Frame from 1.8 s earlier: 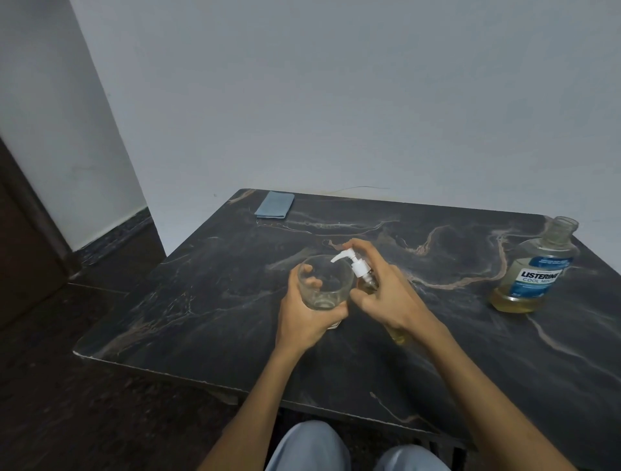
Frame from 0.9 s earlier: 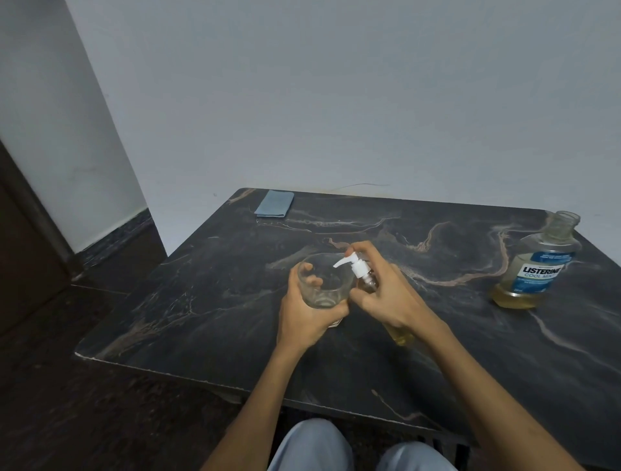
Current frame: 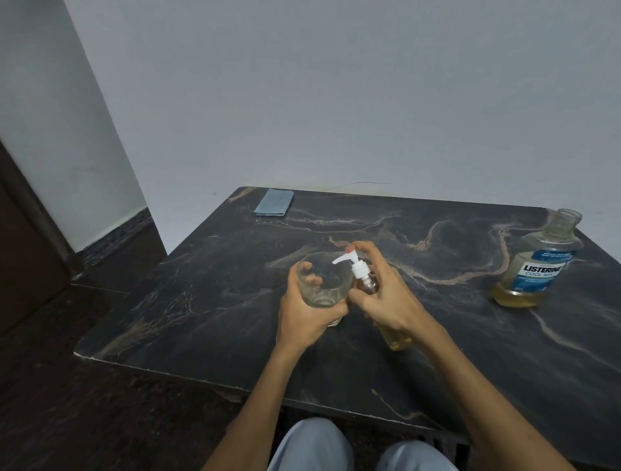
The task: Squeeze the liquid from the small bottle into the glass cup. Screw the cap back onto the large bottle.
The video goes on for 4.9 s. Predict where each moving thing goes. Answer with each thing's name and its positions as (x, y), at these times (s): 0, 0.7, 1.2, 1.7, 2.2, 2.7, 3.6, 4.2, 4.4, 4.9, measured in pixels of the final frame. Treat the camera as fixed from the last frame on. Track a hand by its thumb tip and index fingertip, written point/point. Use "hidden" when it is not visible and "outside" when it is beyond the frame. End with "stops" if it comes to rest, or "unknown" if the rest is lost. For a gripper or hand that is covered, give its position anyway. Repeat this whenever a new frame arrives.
clear glass cup: (325, 285) (325, 285) (325, 285) (325, 285) (325, 286) (324, 290) (335, 253) (324, 188) stops
small pump bottle: (375, 294) (374, 295) (374, 294) (376, 296) (376, 302) (374, 299) (386, 255) (397, 191) (387, 188) (376, 190)
left hand: (348, 307)/(316, 266) (347, 307)/(315, 266) (348, 307)/(315, 266) (348, 307)/(316, 266) (347, 311)/(315, 267) (349, 315)/(316, 271) (364, 270)/(325, 243) (345, 195)/(311, 190) stops
right hand: (354, 290)/(345, 248) (352, 293)/(343, 249) (354, 292)/(344, 250) (355, 291)/(345, 256) (357, 296)/(343, 256) (354, 293)/(338, 251) (370, 257)/(379, 198) (383, 190)/(402, 173) (373, 184)/(388, 172) (363, 186)/(378, 172)

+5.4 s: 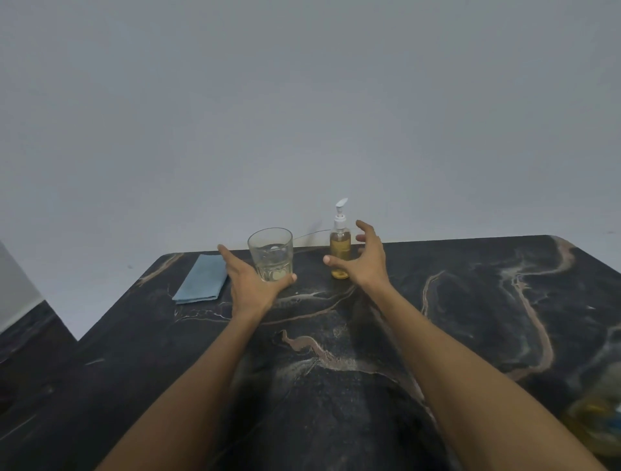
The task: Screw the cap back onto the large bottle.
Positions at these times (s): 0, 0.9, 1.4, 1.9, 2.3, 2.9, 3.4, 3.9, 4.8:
large Listerine bottle: (599, 418) (599, 418) (599, 418) outside outside outside outside outside outside
left hand: (296, 275)/(220, 244) (535, 313)/(448, 120) outside/(591, 288) outside/(515, 320) outside/(543, 325) outside/(479, 428) outside outside outside
right hand: (323, 256)/(354, 220) outside/(610, 127) outside outside outside outside outside/(560, 378) outside/(518, 424) outside/(588, 423)

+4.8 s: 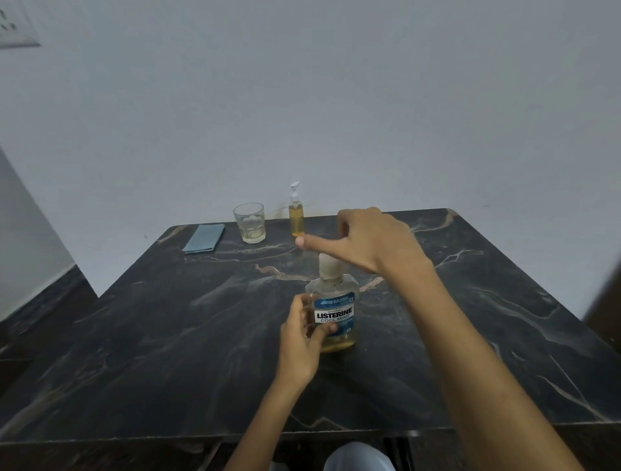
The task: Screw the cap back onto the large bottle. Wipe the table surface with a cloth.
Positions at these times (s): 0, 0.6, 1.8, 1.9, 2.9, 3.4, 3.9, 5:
large Listerine bottle: (333, 311) (333, 312) (331, 315) (332, 315) (350, 203) (351, 206) stops
translucent bottle cap: (331, 265) (330, 264) (330, 267) (330, 266) (350, 172) (352, 178) stops
left hand: (332, 324)/(322, 298) (332, 324)/(323, 300) (335, 355)/(305, 321) (336, 354)/(307, 320) (370, 217)/(344, 204) (371, 218)/(341, 209) (336, 241)/(303, 224) (200, 246)/(189, 234)
right hand: (297, 239)/(340, 242) (316, 264)/(326, 253) (353, 348)/(351, 315) (354, 352)/(351, 314) (349, 207)/(350, 203) (354, 209)/(356, 207) (363, 227)/(376, 221) (206, 254)/(205, 238)

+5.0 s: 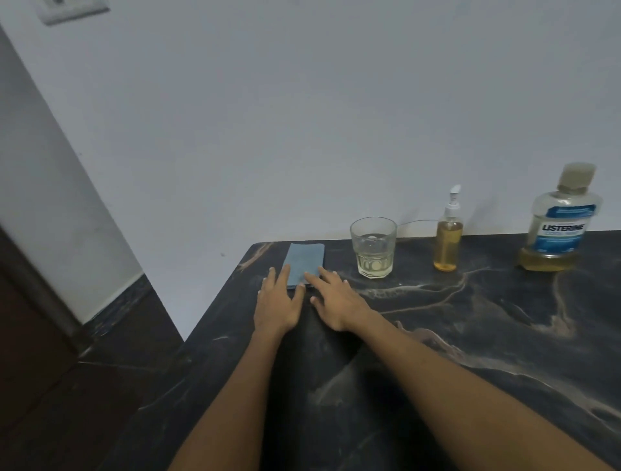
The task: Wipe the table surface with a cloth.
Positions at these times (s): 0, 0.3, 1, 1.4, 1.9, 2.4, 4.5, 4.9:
folded blue cloth: (304, 263) (303, 262) (305, 362) outside outside (290, 415) outside outside
left hand: (302, 282)/(285, 261) (298, 285)/(293, 271) (310, 419)/(299, 386) outside outside outside unknown
right hand: (311, 294)/(307, 269) (303, 285)/(299, 274) (323, 418)/(303, 378) outside outside/(370, 439) (277, 449)/(253, 368) outside outside

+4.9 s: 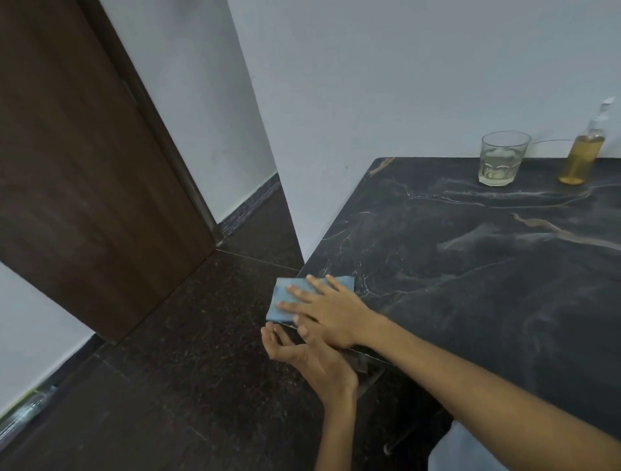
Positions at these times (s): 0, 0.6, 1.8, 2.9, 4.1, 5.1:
folded blue cloth: (307, 299) (425, 294) outside outside outside outside
right hand: (294, 315)/(278, 296) (406, 304)/(388, 280) outside outside outside outside

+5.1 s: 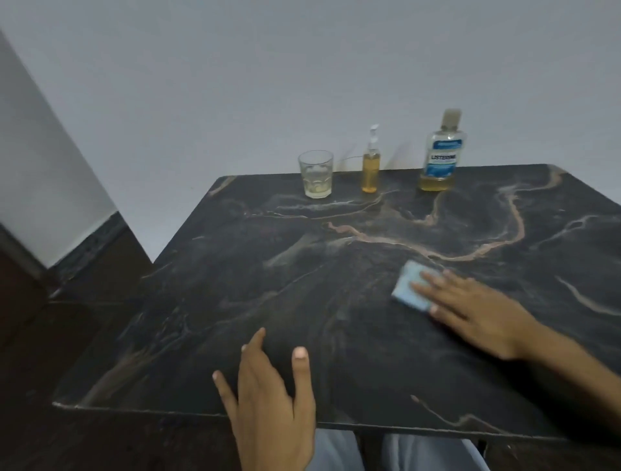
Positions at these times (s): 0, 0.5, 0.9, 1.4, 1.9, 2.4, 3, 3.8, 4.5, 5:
folded blue cloth: (430, 290) (264, 298) (310, 249) (202, 312) hidden hidden (290, 222) (397, 233) (505, 253) (555, 212)
left hand: (295, 350)/(255, 320) (220, 340)/(188, 315) (188, 342)/(169, 321) (192, 349)/(166, 331) unknown
right hand: (431, 305)/(412, 274) (252, 314)/(235, 292) (300, 254)/(294, 237) (195, 328)/(175, 310) unknown

